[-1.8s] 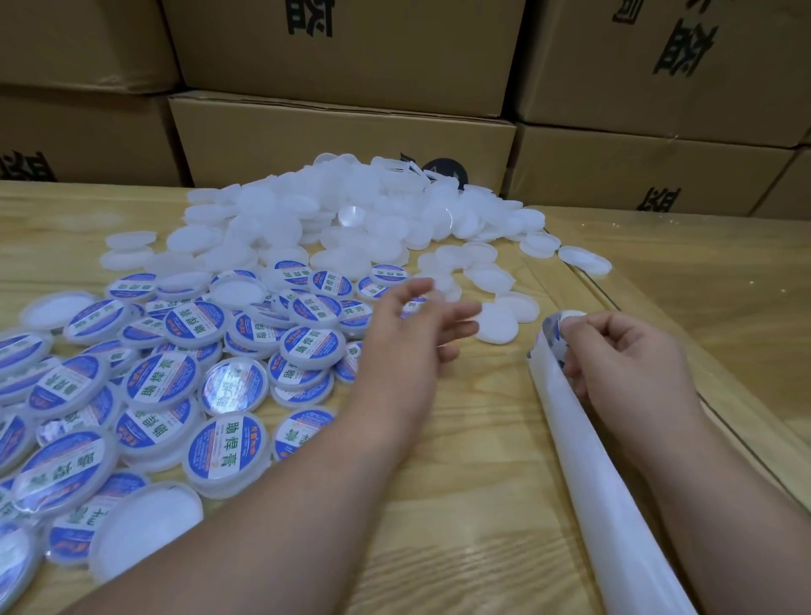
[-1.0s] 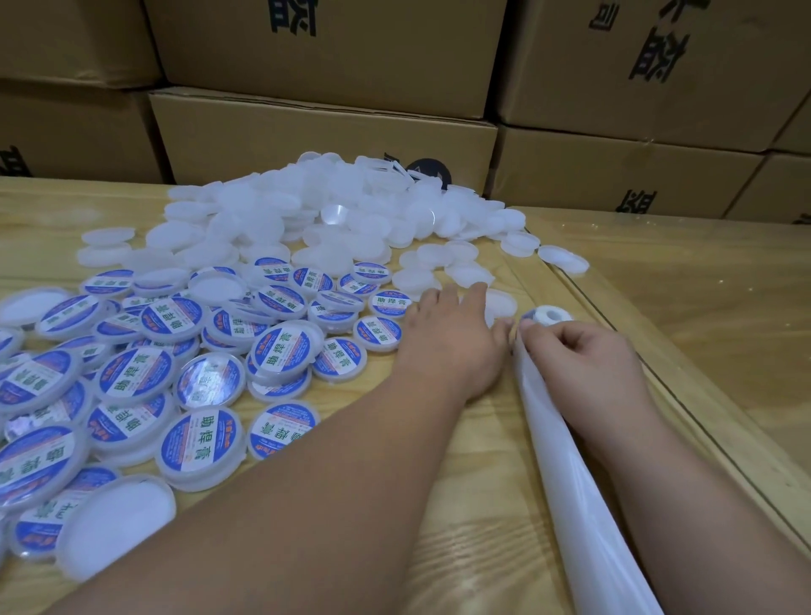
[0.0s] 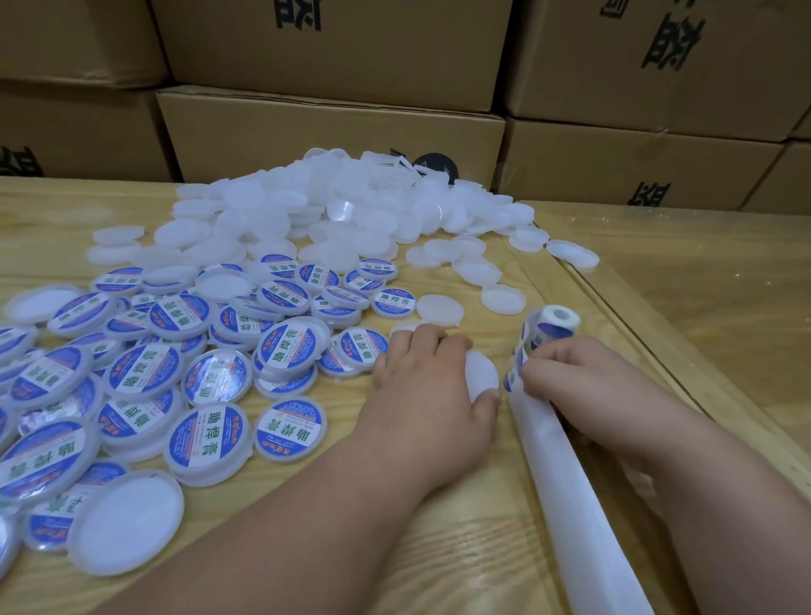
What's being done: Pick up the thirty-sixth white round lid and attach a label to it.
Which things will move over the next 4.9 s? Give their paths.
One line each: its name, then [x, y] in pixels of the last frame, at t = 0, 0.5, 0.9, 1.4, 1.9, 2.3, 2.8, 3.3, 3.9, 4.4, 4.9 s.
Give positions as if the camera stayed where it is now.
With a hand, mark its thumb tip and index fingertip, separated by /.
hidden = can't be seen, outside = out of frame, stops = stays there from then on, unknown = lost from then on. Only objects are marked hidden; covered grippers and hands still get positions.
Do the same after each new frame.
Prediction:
white round plastic lid: [476, 377] [462, 353] [468, 344] [451, 339] [464, 343] [466, 349] [429, 330] [432, 333] [431, 330] [433, 332] [457, 337]
round blue and white label: hidden hidden hidden [506, 347] [510, 340] [508, 339] [484, 321] [492, 329] [489, 326] [493, 330] [536, 271]
label roll with long white backing strip: [544, 434] [528, 430] [527, 429] [528, 427] [531, 424] [527, 425] [532, 415] [539, 420] stops
left hand: [496, 381]/[470, 330] [482, 344]/[476, 337] [496, 343]/[489, 312] [497, 328]/[486, 325] [489, 339]/[501, 327] [511, 340]/[515, 311] [460, 314]/[468, 311] [463, 321]/[475, 303] [459, 320]/[470, 300] [459, 322]/[475, 314] [434, 315]/[453, 303]
right hand: [526, 382]/[565, 384] [501, 350]/[521, 379] [506, 348]/[515, 372] [518, 354]/[516, 369] [514, 354]/[507, 369] [498, 345]/[500, 357] [525, 348]/[514, 319] [516, 339]/[507, 320] [511, 341]/[504, 327] [517, 335]/[505, 321] [546, 294]/[551, 291]

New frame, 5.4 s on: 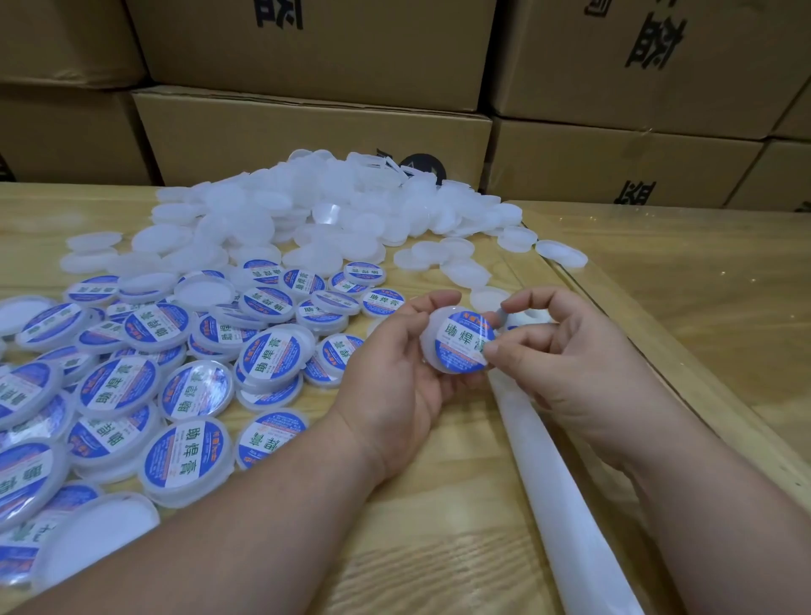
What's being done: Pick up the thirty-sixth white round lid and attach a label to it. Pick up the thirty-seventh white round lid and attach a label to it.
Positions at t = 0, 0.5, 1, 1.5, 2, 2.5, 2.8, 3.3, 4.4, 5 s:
white round plastic lid: [452, 340] [458, 344] [456, 343] [442, 331] [398, 299] [339, 290] [297, 323] stops
white round plastic lid: hidden hidden hidden hidden [442, 360] [442, 360] [442, 360] hidden [468, 332] [452, 344]
round blue and white label: [464, 341] [461, 344] [460, 343] [443, 331] [398, 299] [339, 289] [297, 321] stops
round blue and white label: hidden hidden hidden hidden hidden hidden hidden hidden [498, 352] [485, 342]
left hand: [434, 315]/[458, 298] [454, 324]/[472, 304] [459, 320]/[470, 304] [461, 329]/[456, 294] [380, 269]/[429, 308] [342, 278]/[397, 291] [414, 301]/[423, 286] [456, 381]/[451, 320] [480, 340]/[469, 348] [504, 351]/[479, 338]
right hand: [484, 344]/[499, 309] [482, 341]/[504, 313] [482, 342]/[498, 319] [512, 309]/[509, 322] [548, 303]/[536, 303] [537, 319]/[530, 338] [514, 315]/[519, 355] [518, 362]/[504, 355] [500, 358]/[511, 376] [492, 366]/[482, 361]

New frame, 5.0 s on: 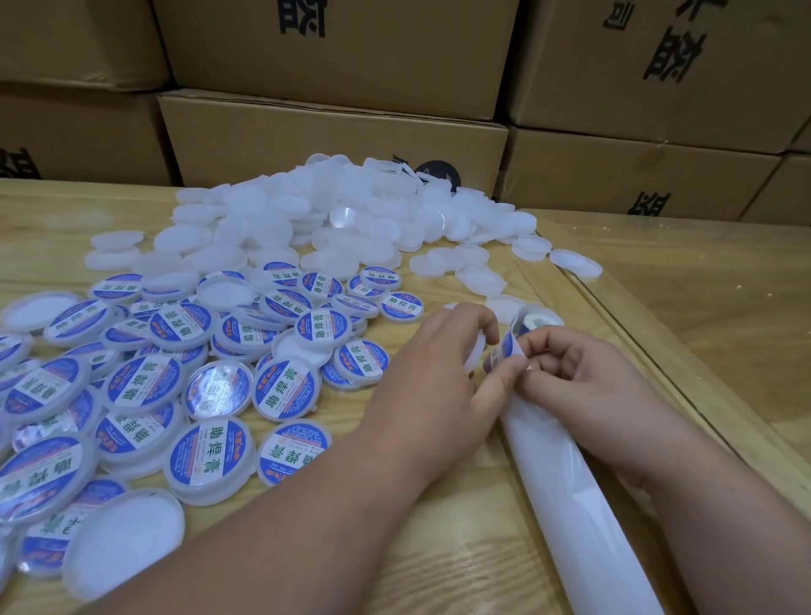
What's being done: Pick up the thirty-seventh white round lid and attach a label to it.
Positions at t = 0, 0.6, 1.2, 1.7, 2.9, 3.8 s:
white round plastic lid: [474, 351] [466, 351] [428, 331] [436, 335] [471, 343] [468, 340]
round blue and white label: [506, 350] [504, 360] [476, 326] [491, 334] [477, 344] [469, 340]
left hand: [525, 360]/[501, 346] [487, 353]/[495, 346] [441, 336]/[465, 321] [452, 342]/[480, 321] [463, 344]/[495, 311] [488, 316]/[497, 314]
right hand: [512, 374]/[501, 369] [504, 379]/[497, 373] [531, 350]/[528, 323] [518, 354]/[513, 345] [506, 350]/[534, 321] [501, 344]/[529, 324]

